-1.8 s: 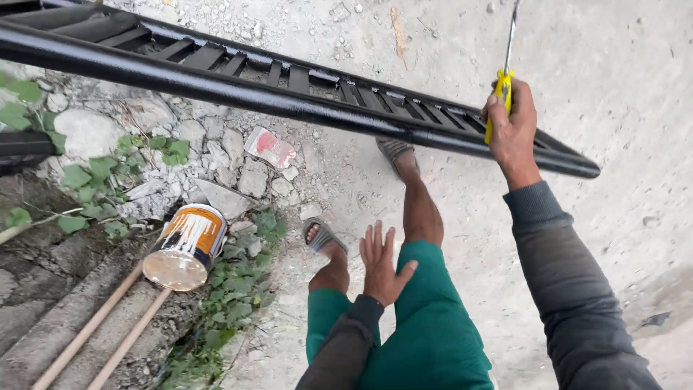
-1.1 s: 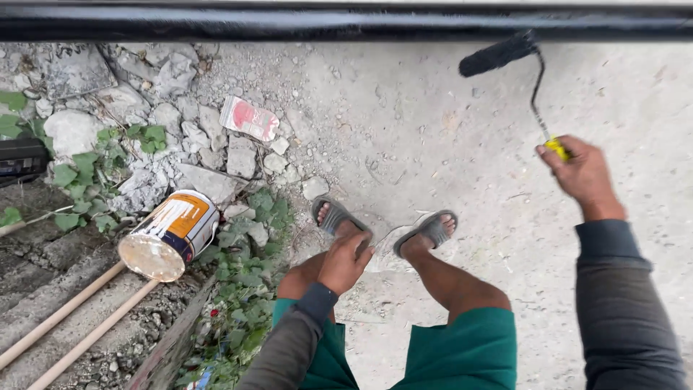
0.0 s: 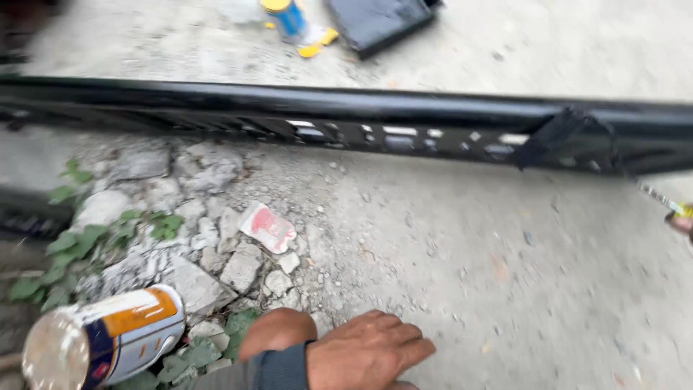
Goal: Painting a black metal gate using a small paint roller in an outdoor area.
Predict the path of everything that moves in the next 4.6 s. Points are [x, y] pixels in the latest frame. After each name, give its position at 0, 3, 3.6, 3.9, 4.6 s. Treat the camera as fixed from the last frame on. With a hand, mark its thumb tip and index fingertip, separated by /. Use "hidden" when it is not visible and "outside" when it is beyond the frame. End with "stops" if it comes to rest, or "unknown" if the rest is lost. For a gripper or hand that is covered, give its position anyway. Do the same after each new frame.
small paint roller with yellow handle: [639, 184] [338, 170] [357, 168] [385, 167] [382, 174]
left hand: outside/[433, 344] [368, 379]/[386, 380] outside outside outside
right hand: [613, 224]/[615, 227] [362, 185]/[363, 179] [380, 179]/[381, 173] [408, 174]/[412, 172] [408, 184]/[411, 177]

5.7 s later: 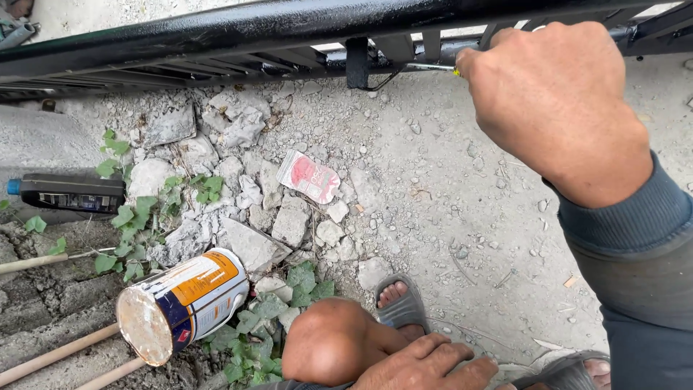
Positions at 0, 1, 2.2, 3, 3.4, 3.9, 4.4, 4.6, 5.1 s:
small paint roller with yellow handle: [417, 66] [468, 99] [539, 83] [525, 72] [513, 77] [553, 85] [560, 82] [570, 76] [573, 81]
left hand: [465, 384]/[493, 366] outside/[512, 384] outside/[508, 383] outside/[520, 386] outside/[521, 381] outside/[511, 376] outside/[540, 389] outside outside/[540, 385]
right hand: [499, 78]/[485, 85] [534, 104]/[507, 94] [605, 88]/[580, 80] [601, 85]/[605, 98] [577, 88]/[578, 100] [636, 84]/[594, 80] [612, 100]/[599, 86] [630, 94]/[619, 77] [639, 91]/[613, 80]

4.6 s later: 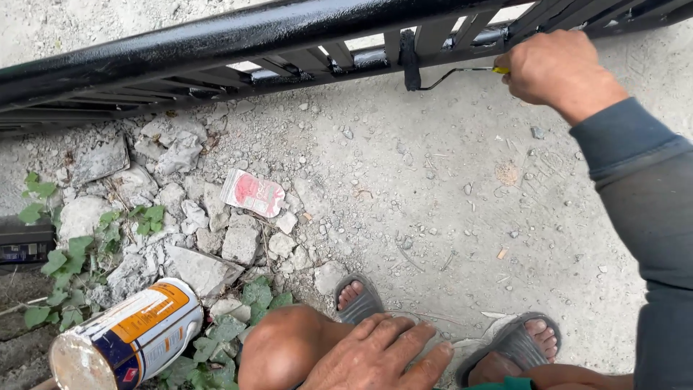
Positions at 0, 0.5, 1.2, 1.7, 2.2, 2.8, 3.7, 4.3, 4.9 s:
small paint roller with yellow handle: [461, 69] [465, 73] [459, 71] [489, 84] [525, 69] [585, 85] [639, 67] [635, 71] [657, 41]
left hand: [427, 379]/[447, 347] [434, 373]/[454, 342] [424, 366]/[449, 339] [417, 370]/[441, 341] [431, 362]/[452, 335] [418, 351]/[435, 322] [437, 362]/[440, 317] [456, 368]/[451, 316] [446, 370]/[456, 317]
right hand: [507, 80]/[500, 67] [514, 77]/[497, 70] [514, 69]/[503, 87] [537, 93]/[521, 81] [575, 88]/[571, 74] [655, 100]/[644, 81] outside/[679, 77] outside/[678, 78] [692, 75]/outside

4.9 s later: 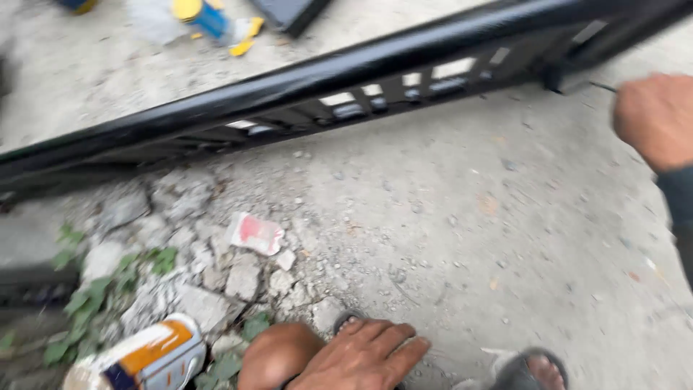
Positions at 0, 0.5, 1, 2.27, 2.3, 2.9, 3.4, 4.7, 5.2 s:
small paint roller with yellow handle: [598, 86] [583, 90] [569, 94] [606, 88] [595, 92] [591, 121] [574, 105] [537, 127] [532, 118]
left hand: [414, 388]/[427, 338] [416, 368]/[425, 339] [391, 357]/[412, 337] [396, 348]/[410, 333] [396, 348]/[411, 333] [397, 354]/[410, 338] [398, 357]/[414, 339] [391, 376]/[413, 360] [399, 388]/[419, 358]

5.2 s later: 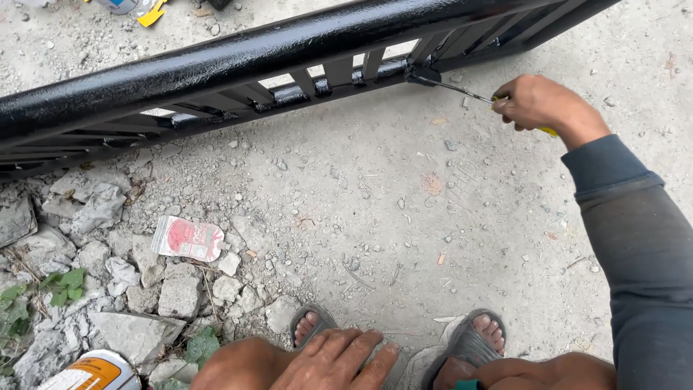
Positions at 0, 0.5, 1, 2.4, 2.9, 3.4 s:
small paint roller with yellow handle: [472, 95] [449, 96] [438, 101] [392, 111] [365, 116] [356, 146]
left hand: [378, 381]/[394, 348] [391, 376]/[405, 342] [387, 384]/[400, 354] outside/[391, 365] unknown
right hand: [493, 106]/[495, 99] [477, 108]/[477, 115] [469, 124]/[471, 110] [419, 130]/[421, 113] [400, 147]/[395, 123] [361, 182]/[353, 188]

